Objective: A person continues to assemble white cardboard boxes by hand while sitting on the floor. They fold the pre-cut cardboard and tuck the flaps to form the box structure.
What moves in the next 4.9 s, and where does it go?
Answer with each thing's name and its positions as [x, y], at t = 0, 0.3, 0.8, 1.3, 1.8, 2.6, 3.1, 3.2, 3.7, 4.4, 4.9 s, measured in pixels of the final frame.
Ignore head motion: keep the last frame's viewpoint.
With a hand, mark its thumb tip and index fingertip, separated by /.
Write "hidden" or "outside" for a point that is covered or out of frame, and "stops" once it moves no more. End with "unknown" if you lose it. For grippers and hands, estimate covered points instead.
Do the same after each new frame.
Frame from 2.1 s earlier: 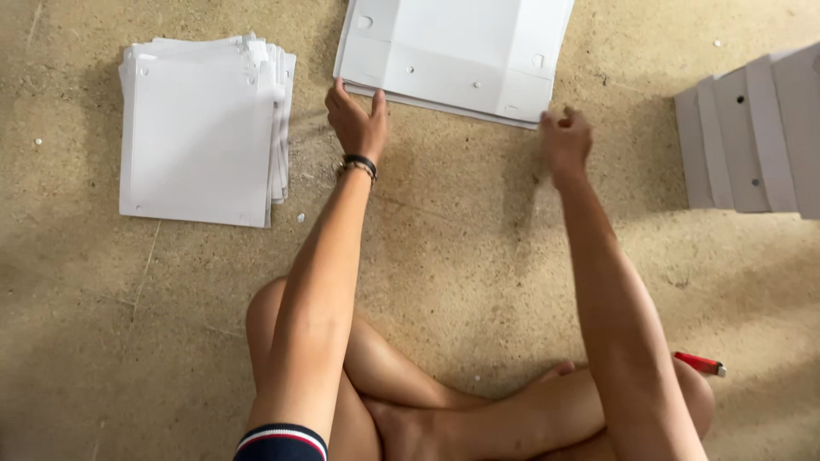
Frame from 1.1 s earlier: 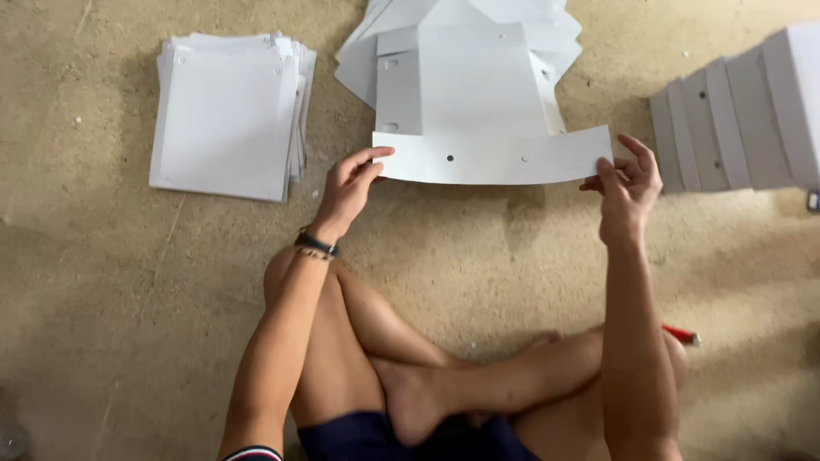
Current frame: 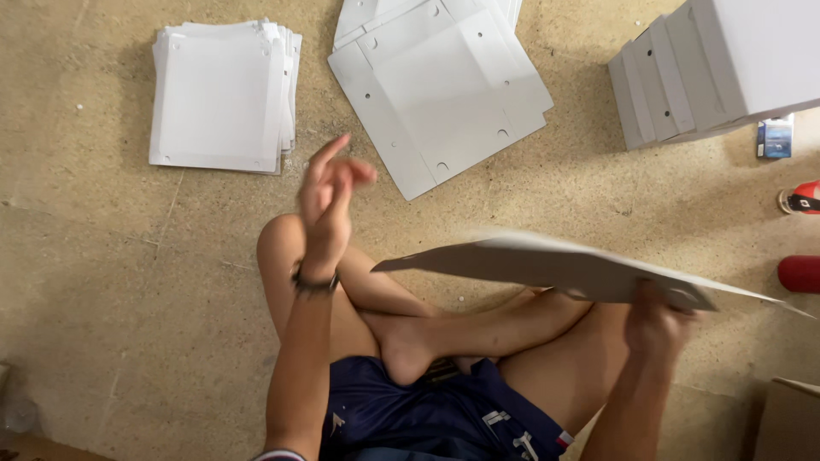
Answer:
white and grey cardboard box blank: [564, 266] [668, 216] [610, 133] [467, 182] [479, 193] [482, 189] [479, 179] [482, 174] [470, 172] [480, 154] [472, 159]
flat white pre-cut cardboard sheet: [439, 100] [438, 76] [440, 30] [451, 92] stops
left hand: [359, 176]/[367, 166] [440, 172]/[438, 146] [445, 81]/[441, 82] [369, 159]/[402, 166] [429, 212]/[410, 188] [400, 214]/[397, 202] [430, 243]/[423, 237] [441, 248]/[430, 243] [475, 256]/[456, 246] [502, 214]/[501, 214] [502, 205]/[523, 199]
right hand: [648, 280]/[657, 280] [734, 287]/[780, 251] [676, 191]/[677, 187] [541, 192]/[546, 178] [502, 191]/[544, 167] [496, 255]/[486, 248] [469, 248]/[483, 250] [472, 248]/[484, 242] [487, 246]/[487, 238] [512, 239]/[531, 240] [531, 237]/[526, 234]

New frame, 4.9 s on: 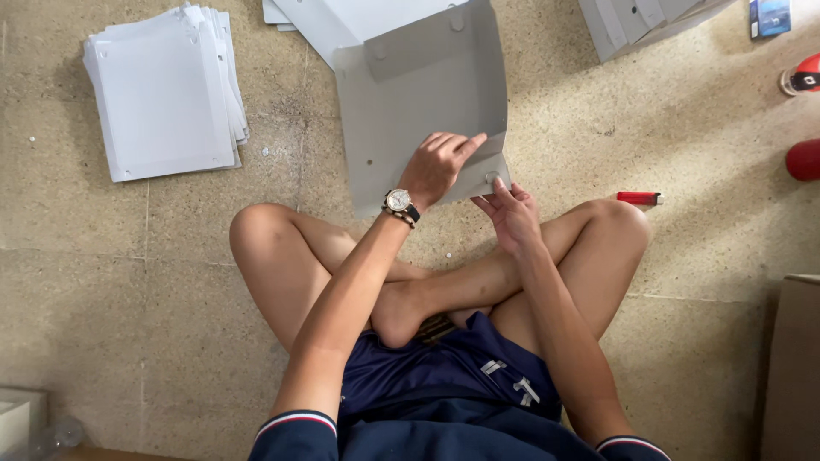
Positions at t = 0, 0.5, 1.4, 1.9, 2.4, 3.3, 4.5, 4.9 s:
white and grey cardboard box blank: [420, 105] [423, 120] [422, 120] [418, 120] [413, 126] [400, 132] [400, 137] [412, 131]
left hand: [461, 148]/[482, 137] [470, 176]/[490, 162] [471, 180]/[494, 165] [465, 175]/[492, 160] [473, 174]/[488, 168] [472, 176]/[485, 163] [392, 180]/[394, 156] [358, 223]/[370, 193]
right hand: [497, 177]/[493, 174] [497, 171]/[495, 176] [495, 170]/[496, 176] [487, 172]/[488, 176] [484, 176]/[485, 178] [492, 175]/[490, 177] [477, 181]/[505, 165] [417, 210]/[437, 214]

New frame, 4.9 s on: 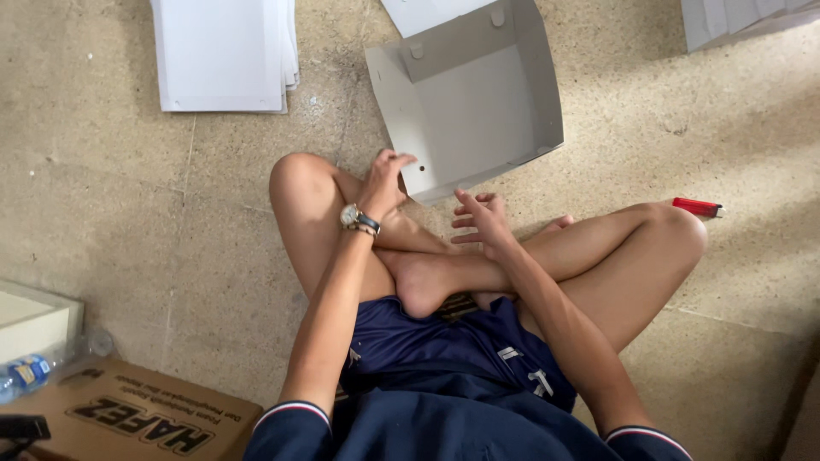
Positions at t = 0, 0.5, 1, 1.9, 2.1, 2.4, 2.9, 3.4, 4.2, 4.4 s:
white and grey cardboard box blank: [468, 105] [486, 99] [487, 89] [480, 85] [480, 84] [478, 86] [476, 90] [470, 87] stops
left hand: [396, 193]/[413, 165] [434, 168]/[436, 161] [444, 164]/[446, 157] [489, 165]/[491, 160] [490, 166]/[492, 161] [492, 169]/[497, 162] [494, 176]/[501, 166] [504, 180]/[500, 162] [486, 175]/[493, 166] [494, 178]/[502, 167]
right hand: [460, 189]/[479, 196] [502, 177]/[502, 183] [512, 172]/[506, 170] [503, 175]/[522, 164] [506, 172]/[524, 165] [504, 170]/[521, 164] [498, 171]/[513, 165] [517, 175]/[519, 165] [515, 172]/[514, 164] [513, 163]/[521, 157]

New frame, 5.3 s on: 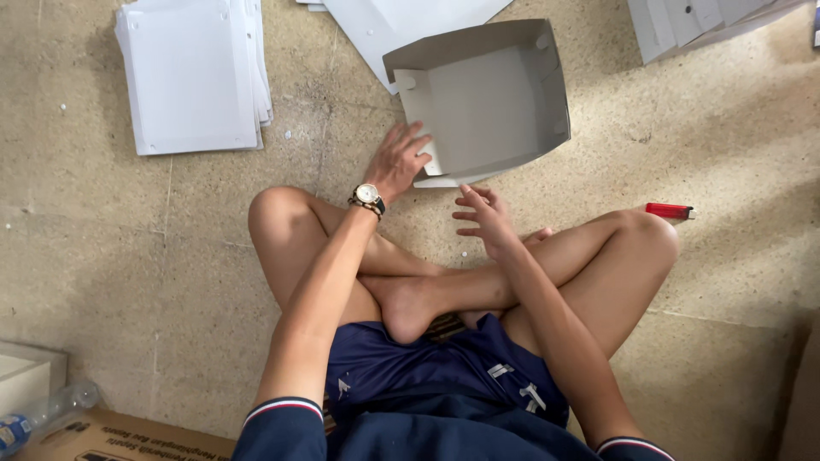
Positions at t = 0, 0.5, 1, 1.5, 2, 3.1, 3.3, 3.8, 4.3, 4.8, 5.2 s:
white and grey cardboard box blank: [480, 105] [450, 113] [445, 107] [447, 103] [464, 112] [483, 96] [481, 87] [477, 92] [476, 93] [472, 96] [470, 103]
left hand: [428, 157]/[428, 157] [465, 169]/[461, 168] [453, 183]/[454, 185] [447, 191]/[440, 193] [460, 203]/[463, 203] [532, 153]/[530, 138] [502, 149]/[504, 146] [502, 158]/[518, 153] [501, 161]/[529, 146] [510, 171]/[520, 158] [502, 168]/[508, 174]
right hand: [466, 184]/[472, 189] [498, 178]/[497, 185] [505, 190]/[504, 177] [484, 196]/[479, 186] [480, 174]/[494, 165] [515, 174]/[516, 173] [524, 169]/[525, 170] [534, 157]/[529, 155] [529, 160]/[527, 163] [536, 161]/[522, 164] [539, 154]/[510, 172]

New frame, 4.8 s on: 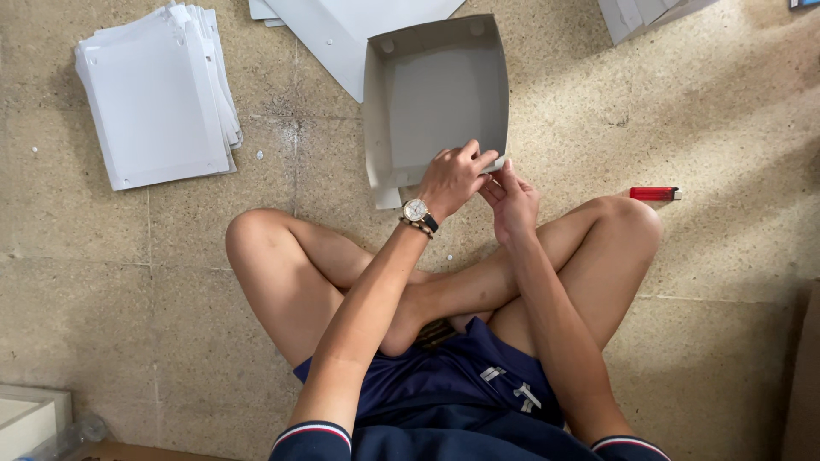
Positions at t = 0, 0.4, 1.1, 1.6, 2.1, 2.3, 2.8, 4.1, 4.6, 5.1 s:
white and grey cardboard box blank: [436, 102] [434, 111] [443, 106] [450, 112] [454, 112] [456, 110] [455, 120] [432, 211] [422, 196] [421, 184]
left hand: [483, 174]/[491, 161] [474, 173]/[481, 178] [393, 200]/[418, 177] [382, 215]/[420, 186] [417, 208]/[414, 206] [417, 206]/[413, 205] [418, 214]/[418, 211] [399, 287]/[392, 286] [423, 255]/[412, 249] [420, 257]/[430, 237]
right hand: [507, 163]/[494, 167] [508, 157]/[482, 176] [525, 144]/[540, 156] [426, 183]/[431, 194] [441, 189]/[447, 191] [447, 190]/[452, 191] [454, 195]/[458, 192] [448, 258]/[455, 256] [443, 252]/[443, 248] [448, 239]/[449, 239]

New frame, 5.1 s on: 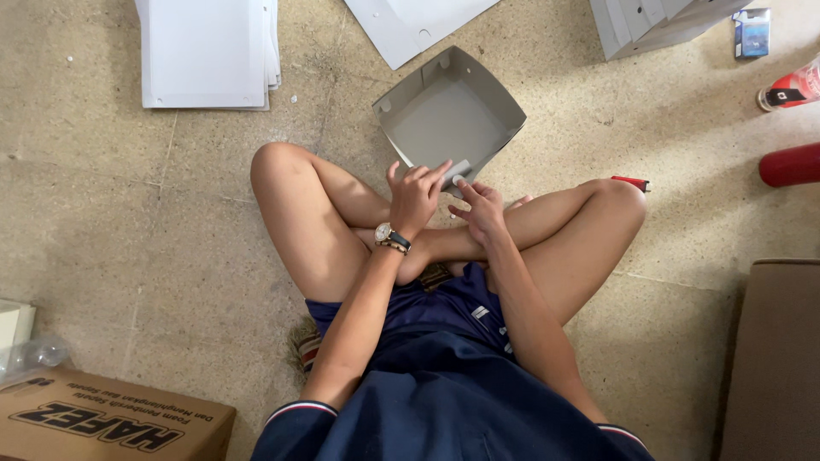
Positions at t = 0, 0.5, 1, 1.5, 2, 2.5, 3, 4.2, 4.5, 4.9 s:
white and grey cardboard box blank: [448, 120] [450, 110] [449, 108] [450, 111] [447, 118] [446, 116] [442, 122] [476, 121] [525, 106] [525, 106]
left hand: [441, 179]/[453, 160] [452, 176]/[455, 173] [449, 175]/[458, 170] [449, 178]/[460, 173] [446, 181]/[459, 174] [456, 189]/[459, 180] [439, 190]/[446, 184] [425, 184]/[427, 161] [417, 183]/[410, 158] [318, 122]/[308, 102]
right hand: [460, 183]/[459, 185] [458, 180]/[459, 182] [456, 182]/[457, 184] [455, 182]/[455, 186] [456, 185]/[454, 189] [466, 183]/[459, 184] [453, 184]/[447, 190] [485, 178]/[486, 180] [500, 167]/[505, 185] [521, 164]/[519, 182]

